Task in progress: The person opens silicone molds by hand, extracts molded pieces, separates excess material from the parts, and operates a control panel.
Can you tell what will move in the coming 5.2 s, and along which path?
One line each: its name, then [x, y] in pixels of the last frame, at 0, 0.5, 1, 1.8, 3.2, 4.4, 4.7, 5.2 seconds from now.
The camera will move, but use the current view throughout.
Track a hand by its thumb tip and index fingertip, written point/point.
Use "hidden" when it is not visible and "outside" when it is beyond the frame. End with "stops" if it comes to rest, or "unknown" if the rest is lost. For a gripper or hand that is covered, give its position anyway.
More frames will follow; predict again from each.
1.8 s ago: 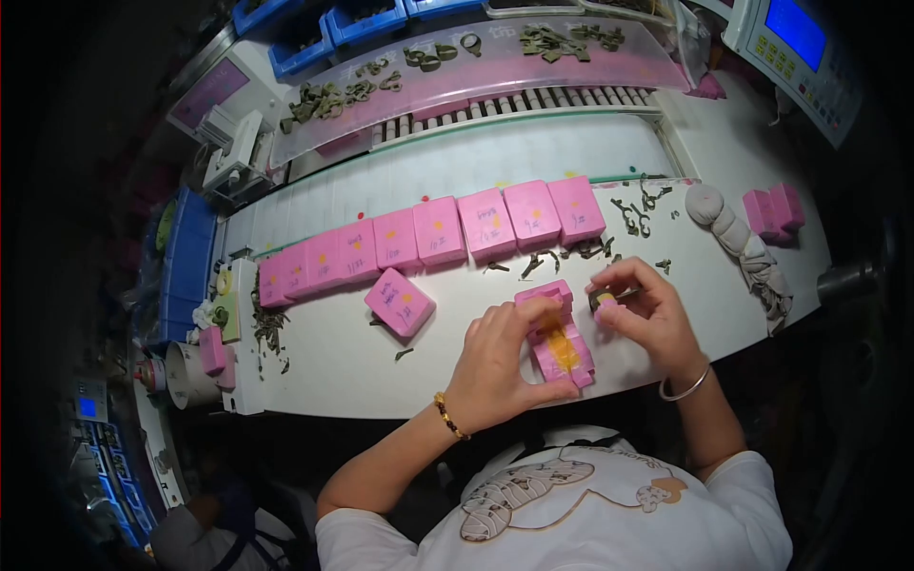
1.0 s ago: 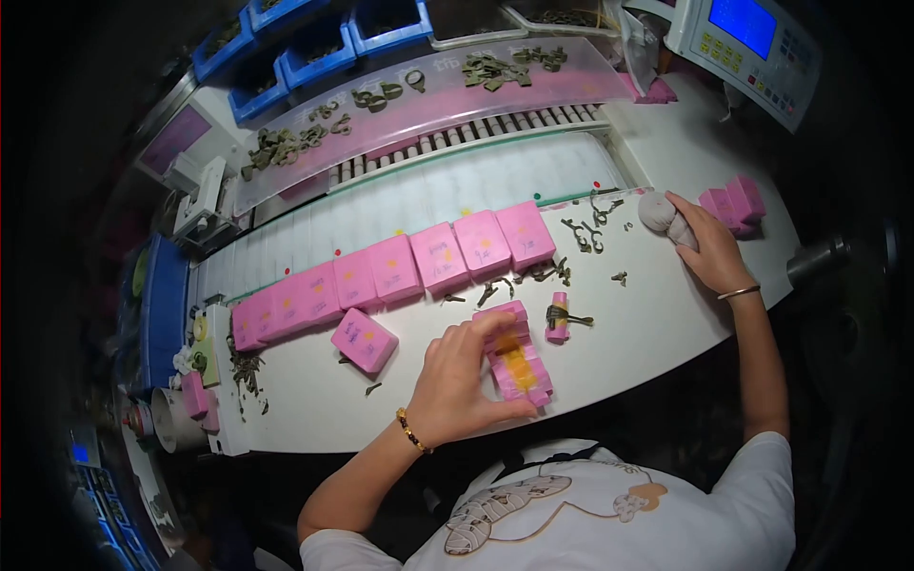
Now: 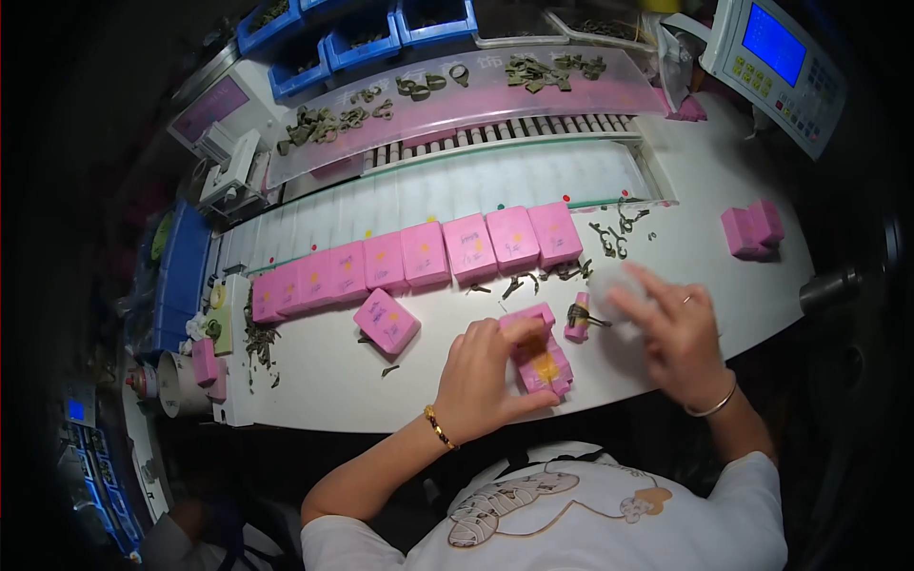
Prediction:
pink silicone mold: [540, 353] [560, 363] [576, 369] stops
knotted cloth powder bag: [628, 300] [699, 281] stops
pink and yellow mold core half: [576, 328] [574, 327] [557, 315] [570, 373] hidden [456, 189] [522, 310] [550, 350]
pink and yellow mold core half: [583, 303] [586, 305] [589, 308] [602, 362] hidden [578, 297] [593, 311] [588, 339]
dark green molded ring: [578, 315] [579, 311] [574, 309] [588, 365] [555, 289] hidden hidden hidden
left hand: [550, 398]/[537, 325] [561, 405]/[563, 391] [564, 327]/[562, 290] [571, 390]/[562, 365] [540, 317]/[535, 289] [457, 193]/[457, 161] [524, 320]/[515, 280] [553, 367]/[540, 334]
right hand: [643, 336]/[608, 304] [592, 325]/[573, 299] [586, 324]/[583, 292] [577, 383]/[582, 362] [563, 288]/[543, 255] [590, 292]/[563, 281] [599, 309]/[574, 297] [588, 352]/[593, 324]

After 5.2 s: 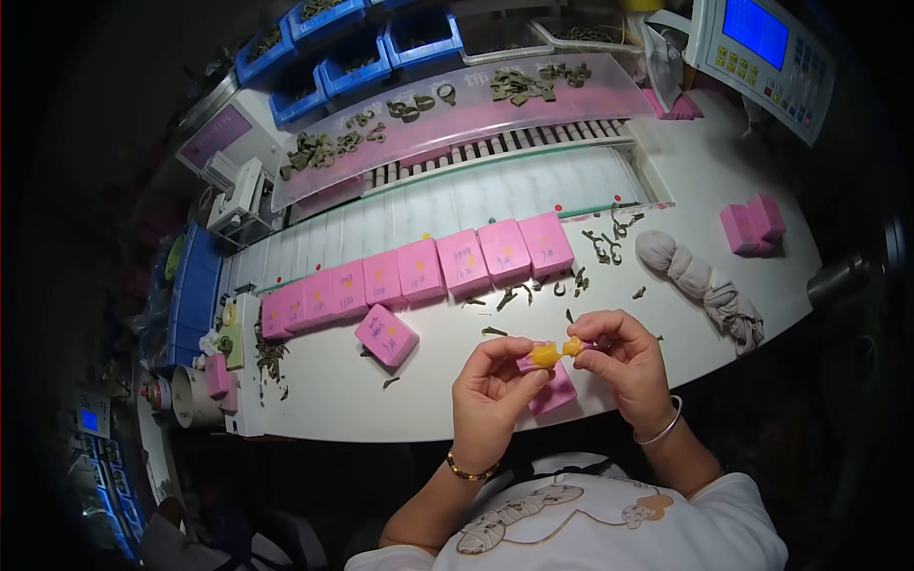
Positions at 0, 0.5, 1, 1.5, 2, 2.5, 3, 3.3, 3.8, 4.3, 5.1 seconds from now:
pink silicone mold: [551, 391] [551, 391] [551, 391] [551, 391] [551, 391] [551, 391] [551, 391] [551, 391] [548, 376] [528, 354] [525, 352]
pink and yellow mold core half: [538, 358] [546, 362] [544, 363] [566, 368] [646, 252] [689, 274] [674, 269] [685, 279] [680, 291] [547, 379] [558, 371]
pink and yellow mold core half: [578, 347] [574, 356] [569, 354] [620, 291] [653, 243] [694, 260] [676, 257] [689, 264] [686, 277] [552, 357] [567, 349]
left hand: [541, 376]/[527, 343] [546, 373]/[542, 341] [559, 370]/[552, 336] [548, 363]/[566, 335] [526, 356]/[516, 317] [502, 362]/[487, 326] [496, 367]/[481, 333] [493, 369]/[479, 335] [541, 420]/[542, 371] [526, 387]/[507, 355] [555, 394]/[528, 359]
right hand: [577, 359]/[580, 331] [578, 364]/[573, 344] [573, 358]/[563, 341] [556, 379]/[556, 324] [649, 264]/[649, 234] [688, 282]/[691, 245] [671, 283]/[675, 252] [683, 287]/[691, 253] [679, 302]/[685, 263] [543, 396]/[552, 333] [554, 383]/[573, 330]

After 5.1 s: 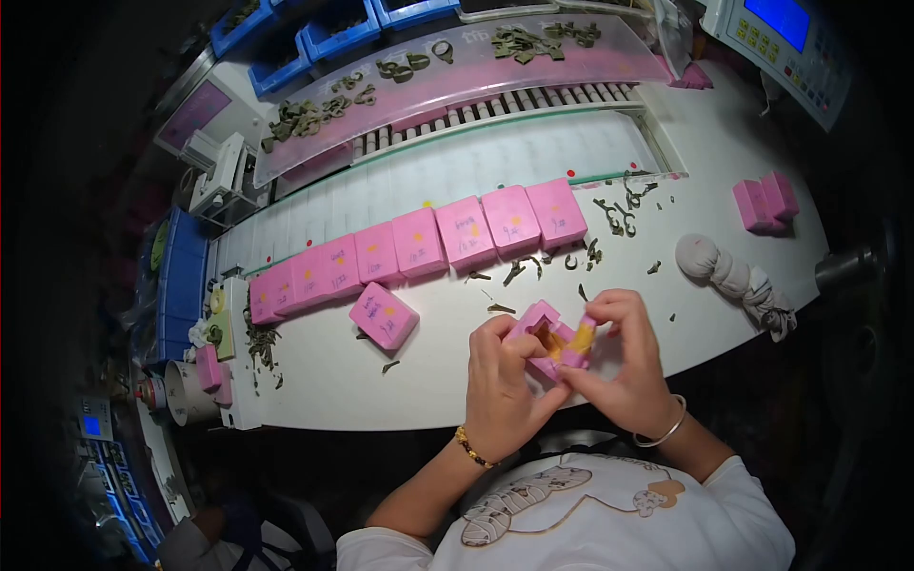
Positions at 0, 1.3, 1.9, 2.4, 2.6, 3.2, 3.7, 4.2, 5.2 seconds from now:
pink silicone mold: [544, 340] [533, 334] [325, 208] [279, 202] [256, 199] stops
pink silicone mold: [383, 315] [383, 315] [383, 315] [383, 315] [391, 315] [474, 327] [526, 340] stops
left hand: [569, 377]/[542, 343] [529, 347]/[505, 315] [374, 217]/[345, 207] [317, 188]/[286, 189] [396, 296]/[355, 274] [482, 341]/[464, 315] [534, 359]/[530, 320] stops
right hand: [569, 367]/[592, 311] [547, 347]/[555, 305] [566, 322]/[566, 278] [584, 331]/[581, 310] [604, 319]/[603, 300] [590, 332]/[595, 309] [741, 218]/[763, 193] [787, 190]/[799, 177] [736, 209]/[749, 192]

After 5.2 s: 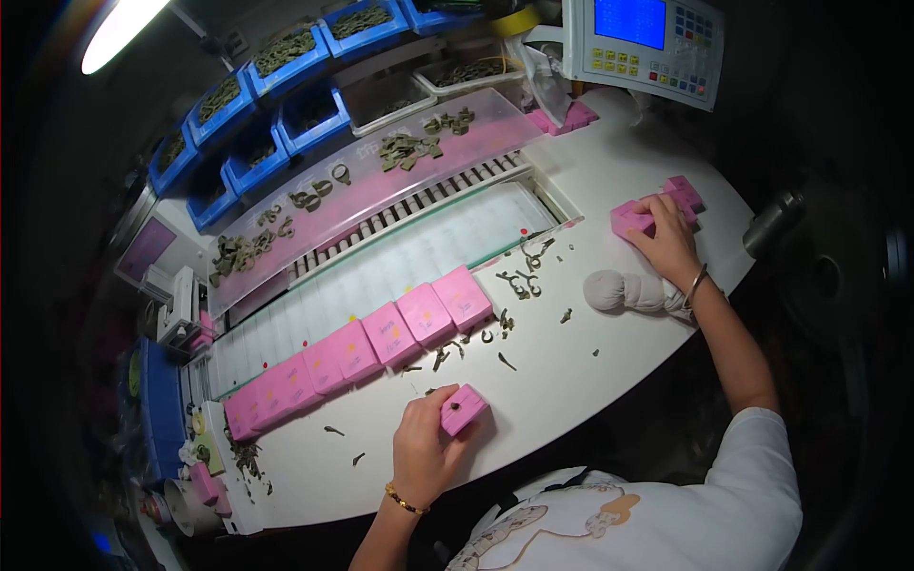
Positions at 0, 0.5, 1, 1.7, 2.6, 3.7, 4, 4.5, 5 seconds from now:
pink silicone mold: [461, 410] [458, 409] [449, 409] [469, 414] [460, 400] [467, 408] [469, 409] [471, 421] [485, 417]
knotted cloth powder bag: [638, 294] [638, 294] [638, 294] [638, 294] [638, 294] [619, 294] [586, 300] [478, 393] [573, 277]
pink and yellow mold core half: hidden hidden hidden [476, 421] [471, 416] [512, 342] stops
dark green molded ring: hidden hidden hidden [464, 409] [463, 407] [508, 331] stops
left hand: [474, 426]/[454, 390] [456, 451]/[433, 397] [444, 422]/[433, 401] [456, 428]/[446, 398] [487, 448]/[448, 386] [487, 453]/[448, 377] [487, 455]/[446, 377] [483, 447]/[446, 381] [498, 456]/[488, 431]
right hand: [634, 231]/[642, 210] [593, 295]/[597, 269] [473, 414]/[455, 403] [515, 450]/[500, 445] [449, 418]/[443, 372] [618, 309]/[599, 264] [602, 313]/[560, 284] [482, 424]/[437, 409] [581, 294]/[546, 271]

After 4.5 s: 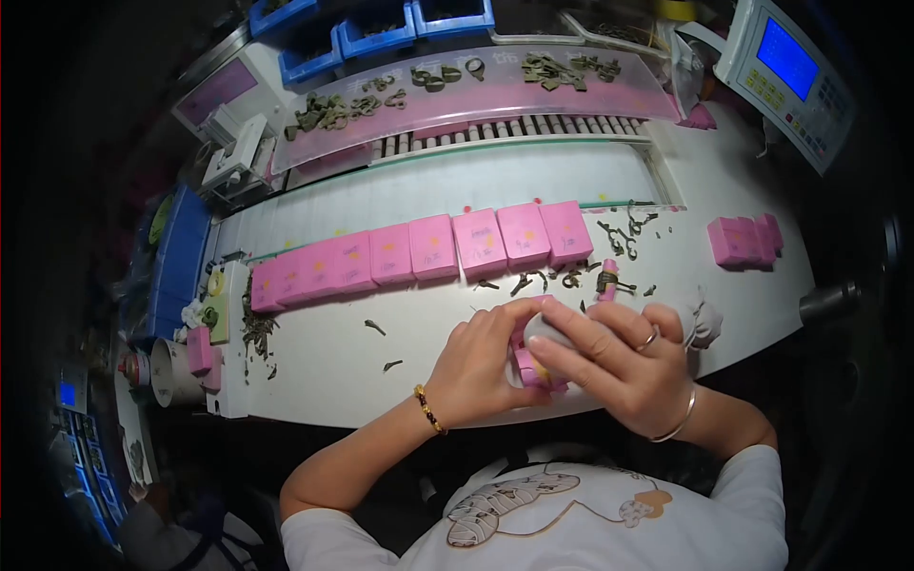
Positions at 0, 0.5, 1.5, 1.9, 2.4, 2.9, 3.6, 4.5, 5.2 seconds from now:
pink silicone mold: [534, 361] [553, 361] stops
knotted cloth powder bag: [571, 331] [670, 257] [708, 275] stops
pink and yellow mold core half: [606, 294] [606, 294] [606, 286] [618, 266] [603, 267] [529, 249] hidden [431, 96] [543, 271]
pink and yellow mold core half: [610, 267] [610, 267] [635, 277] [659, 261] [637, 260] [656, 239] hidden hidden [618, 281]
dark green molded ring: [607, 281] [607, 281] [617, 281] [640, 263] [613, 256] [536, 237] [532, 290] hidden hidden
left hand: [541, 392]/[533, 309] [554, 407]/[561, 376] [625, 299]/[619, 263] [630, 275]/[628, 252] [637, 261]/[633, 236] [517, 210]/[541, 212] [543, 319]/[541, 276] [440, 89]/[433, 104] [552, 280]/[556, 245]
right hand: [574, 365]/[547, 331] [680, 276]/[661, 238] [642, 297]/[638, 264] [665, 270]/[658, 247] [639, 269]/[643, 248] [654, 249]/[656, 234] [556, 301]/[555, 316] [618, 286]/[612, 288] [620, 291]/[609, 263]

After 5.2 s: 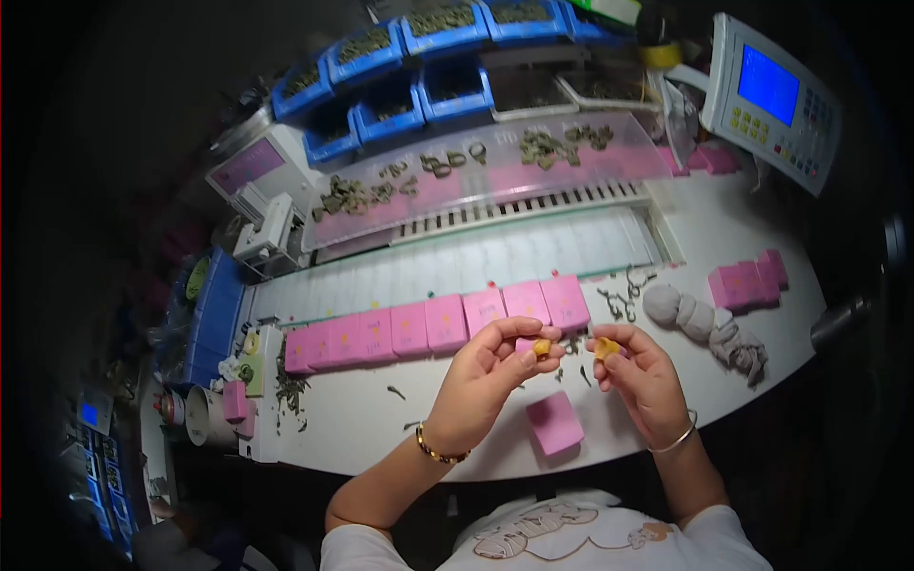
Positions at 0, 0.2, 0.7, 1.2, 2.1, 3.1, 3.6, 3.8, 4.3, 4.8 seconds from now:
pink silicone mold: [554, 424] [554, 424] [554, 424] [554, 424] [554, 424] [554, 424] [558, 423] [557, 418] [537, 409] [548, 418]
pink and yellow mold core half: [533, 347] [539, 388] [545, 401] [553, 416] [567, 399] [679, 308] [659, 343] [620, 416] [552, 448] [585, 424]
pink and yellow mold core half: [607, 348] [585, 384] [570, 396] [568, 414] hidden [685, 293] [665, 319] [623, 389] [551, 428] [593, 404]
left hand: [536, 356]/[542, 325] [536, 397]/[542, 374] [542, 416]/[538, 391] [540, 431]/[539, 413] [565, 422]/[575, 400] [526, 405]/[515, 379] [553, 458]/[559, 415] [554, 451]/[546, 409] [524, 423]/[535, 413] [564, 447]/[538, 415]
right hand: [605, 359]/[596, 334] [585, 399]/[582, 370] [579, 410]/[575, 396] [576, 424]/[578, 417] [557, 426]/[566, 378] [675, 318]/[686, 290] [652, 360]/[666, 309] [614, 430]/[630, 363] [558, 453]/[555, 422] [580, 436]/[587, 384]

